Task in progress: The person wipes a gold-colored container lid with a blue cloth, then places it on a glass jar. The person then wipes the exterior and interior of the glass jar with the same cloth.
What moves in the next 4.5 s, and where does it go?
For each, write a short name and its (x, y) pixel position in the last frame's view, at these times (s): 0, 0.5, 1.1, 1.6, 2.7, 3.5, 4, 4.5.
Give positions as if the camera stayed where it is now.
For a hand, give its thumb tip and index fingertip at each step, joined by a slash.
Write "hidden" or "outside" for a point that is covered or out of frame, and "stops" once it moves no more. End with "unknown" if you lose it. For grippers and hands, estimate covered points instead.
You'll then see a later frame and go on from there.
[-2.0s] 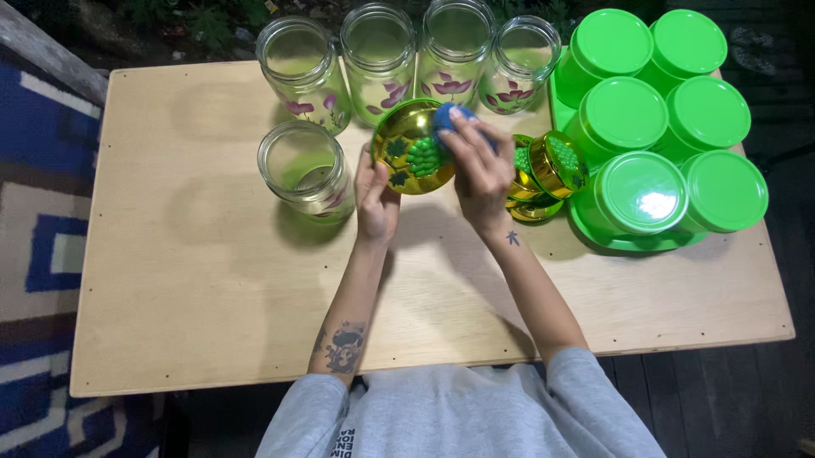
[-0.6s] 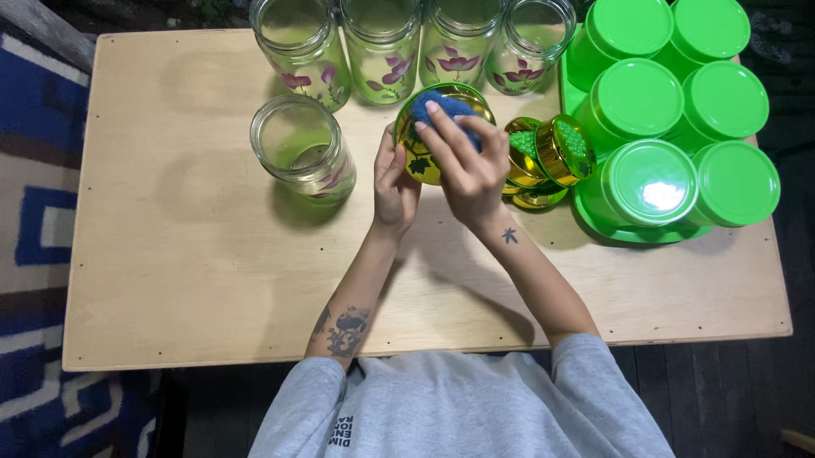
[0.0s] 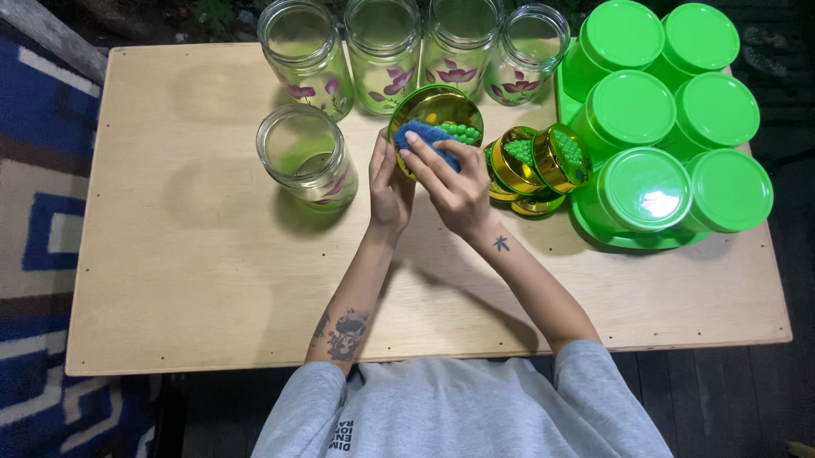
gold lid with green grape decoration: (436, 132) (424, 132) (429, 135) (422, 127) (441, 130) (447, 143) (430, 119) (447, 160)
blue cloth: (425, 144) (432, 165) (422, 174) (449, 173) (459, 142) (461, 114) (475, 123) (473, 116)
left hand: (389, 143)/(403, 121) (378, 132)/(393, 122) (383, 133)/(399, 125) (369, 131)/(381, 117) (425, 152)/(431, 149) (426, 153)/(433, 145) (390, 140)/(398, 120) (426, 151)/(432, 128)
right hand: (423, 167)/(407, 147) (428, 177)/(420, 160) (421, 190)/(410, 175) (441, 183)/(438, 172) (452, 152)/(445, 142) (463, 127)/(460, 102) (467, 136)/(474, 114) (474, 129)/(461, 94)

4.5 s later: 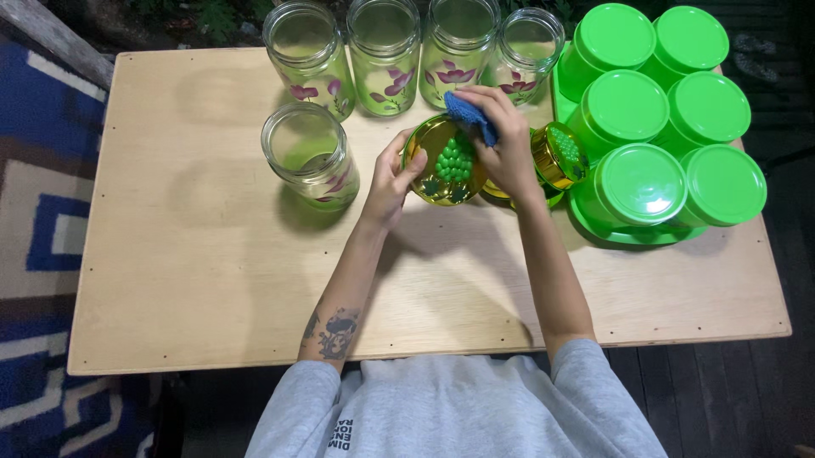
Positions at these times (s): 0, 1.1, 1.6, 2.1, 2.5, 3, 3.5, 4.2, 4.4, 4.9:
gold lid with green grape decoration: (446, 160) (444, 151) (441, 144) (422, 151) (430, 163) (442, 162) (434, 150) (450, 166) (448, 163) (434, 142)
blue cloth: (470, 117) (483, 125) (440, 169) (459, 137) (459, 135) (444, 162) (441, 170) (445, 166) (480, 140) (464, 164)
left hand: (425, 152)/(431, 129) (448, 177)/(431, 140) (415, 166)/(416, 129) (401, 154)/(395, 130) (410, 157)/(410, 136) (410, 150)/(421, 136) (389, 143)/(407, 133) (410, 162)/(436, 153) (407, 156)/(434, 150) (380, 146)/(405, 129)
right hand: (471, 130)/(458, 95) (483, 120)/(474, 107) (436, 184)/(424, 162) (460, 150)/(458, 116) (466, 163)/(452, 126) (448, 172)/(437, 143) (448, 183)/(433, 157) (435, 179)/(431, 160) (477, 151)/(479, 121) (457, 181)/(457, 146)

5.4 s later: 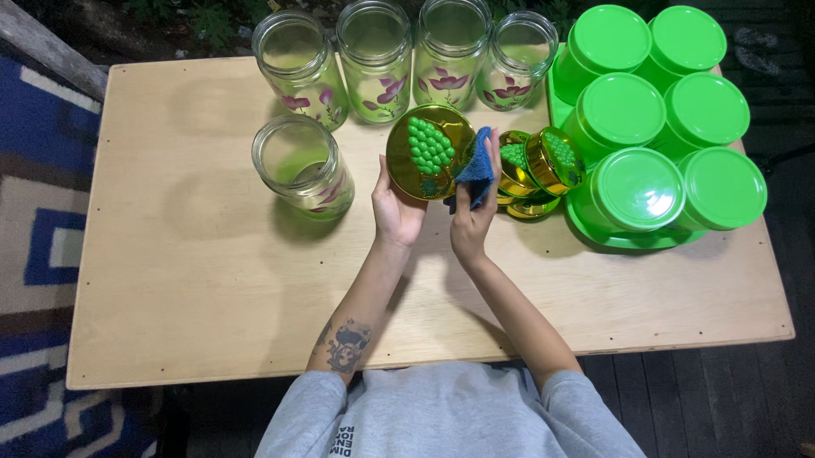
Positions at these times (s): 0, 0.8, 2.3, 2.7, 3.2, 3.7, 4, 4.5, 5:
gold lid with green grape decoration: (429, 151) (439, 163) (430, 165) (444, 179) (434, 153) (437, 164) (435, 176) (422, 170) (418, 165)
blue cloth: (478, 165) (448, 183) (452, 209) (495, 142) (466, 179) (451, 194) (446, 166) (444, 215) (472, 157)
left hand: (381, 156)/(407, 137) (450, 186)/(405, 132) (443, 198)/(393, 137) (466, 222)/(413, 142) (431, 182)/(416, 145) (419, 177)/(448, 178) (419, 184)/(448, 181) (417, 192)/(413, 139) (379, 171)/(418, 159)
right hand: (463, 179)/(487, 145) (443, 191)/(432, 165) (440, 227)/(425, 208) (496, 155)/(492, 141) (463, 189)/(462, 158) (440, 197)/(430, 179) (446, 172)/(434, 156) (445, 222)/(431, 204) (470, 165)/(476, 145)

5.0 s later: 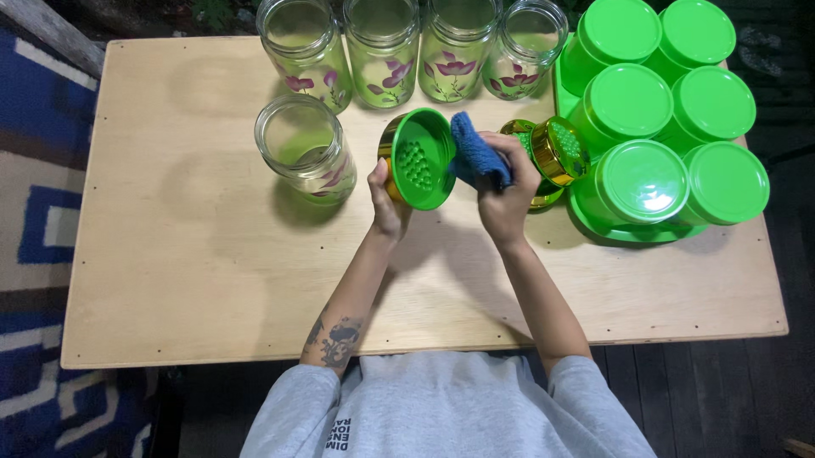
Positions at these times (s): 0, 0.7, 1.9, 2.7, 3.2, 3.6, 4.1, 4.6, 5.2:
gold lid with green grape decoration: (418, 159) (430, 181) (419, 151) (447, 153) (447, 165) (453, 166) (439, 146) (421, 141) (417, 148)
blue cloth: (476, 154) (442, 222) (449, 196) (491, 168) (487, 160) (494, 147) (440, 173) (439, 169) (458, 172)
left hand: (378, 165)/(417, 154) (404, 181)/(438, 181) (429, 182)/(401, 125) (444, 186)/(438, 180) (446, 194)/(439, 179) (448, 188)/(447, 184) (403, 158)/(416, 144) (386, 157)/(395, 137) (367, 151)/(381, 131)
right hand: (473, 162)/(481, 141) (447, 222)/(421, 207) (442, 205)/(457, 168) (486, 167)/(490, 152) (468, 162)/(481, 139) (476, 151)/(485, 123) (424, 187)/(417, 163) (421, 181)/(414, 161) (439, 184)/(438, 160)

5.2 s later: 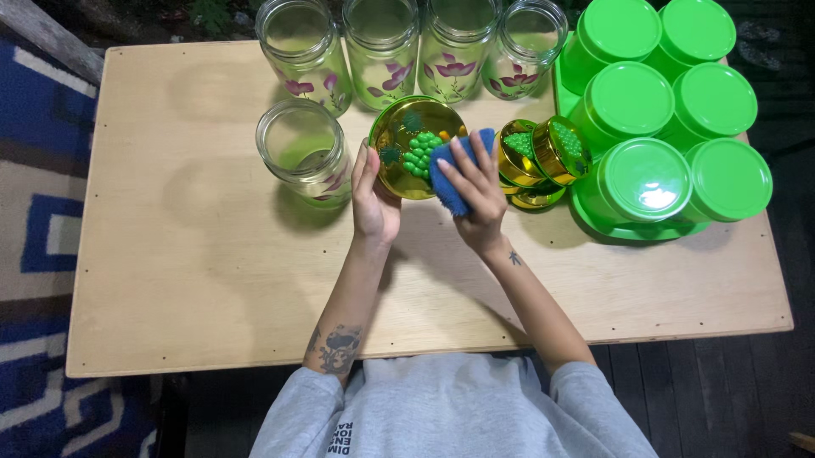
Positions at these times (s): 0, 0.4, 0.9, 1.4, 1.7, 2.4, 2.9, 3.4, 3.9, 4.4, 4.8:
gold lid with green grape decoration: (418, 148) (436, 163) (429, 163) (438, 170) (411, 159) (429, 167) (441, 183) (439, 162) (436, 162) (435, 157) (440, 155)
blue cloth: (460, 170) (435, 167) (469, 168) (438, 167) (456, 152) (473, 156) (475, 159) (497, 153) (433, 203) (428, 175) (439, 171)
left hand: (368, 151)/(382, 131) (377, 167)/(407, 146) (376, 156)/(401, 142) (393, 174)/(411, 165) (362, 170)/(382, 152) (402, 143)/(405, 128) (413, 152)/(432, 150) (401, 150)/(408, 145) (390, 145)/(400, 140) (391, 156)/(403, 151) (400, 159)/(412, 151)
right hand: (440, 183)/(439, 159) (410, 190)/(395, 164) (455, 173)/(460, 145) (422, 188)/(403, 163) (452, 166)/(457, 115) (464, 162)/(471, 123) (473, 171)/(458, 136) (479, 166)/(489, 128) (422, 215)/(413, 192) (425, 181)/(426, 157) (444, 186)/(435, 152)

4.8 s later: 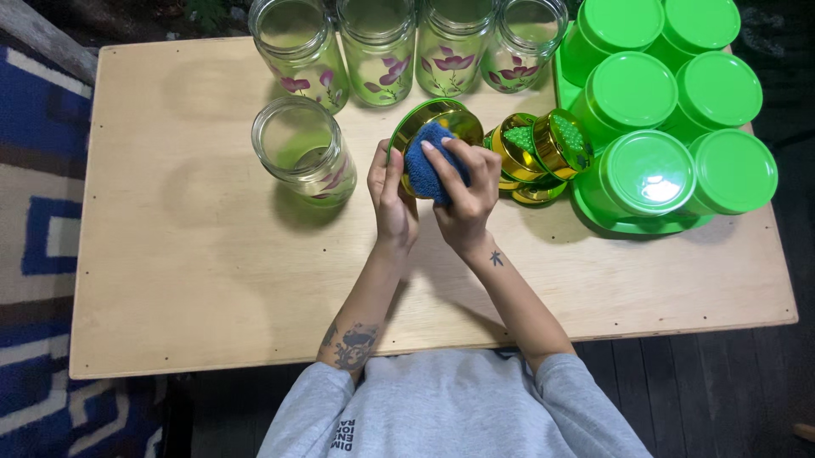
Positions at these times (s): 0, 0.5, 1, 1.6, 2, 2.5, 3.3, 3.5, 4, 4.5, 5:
gold lid with green grape decoration: (436, 146) (405, 142) (435, 145) (417, 138) (430, 151) (442, 151) (418, 134) (413, 133) (439, 178) (425, 152) (427, 151)
blue cloth: (434, 163) (450, 151) (413, 169) (471, 163) (412, 180) (434, 178) (423, 188) (453, 163) (472, 137) (425, 174) (468, 124)
left hand: (394, 152)/(407, 143) (351, 158)/(370, 136) (381, 145)/(400, 139) (358, 148)/(379, 125) (380, 156)/(398, 162) (405, 166)/(419, 167) (363, 143)/(385, 137) (354, 146)/(379, 124) (408, 160)/(429, 151) (380, 151)/(405, 139) (388, 153)/(405, 131)
right hand: (440, 178)/(429, 144) (446, 165)/(444, 135) (411, 189)/(402, 158) (452, 167)/(460, 144) (408, 192)/(392, 167) (431, 189)/(422, 170) (408, 202)/(400, 185) (438, 171)/(443, 147) (468, 158)/(454, 121) (399, 219)/(401, 171) (464, 123)/(464, 101)

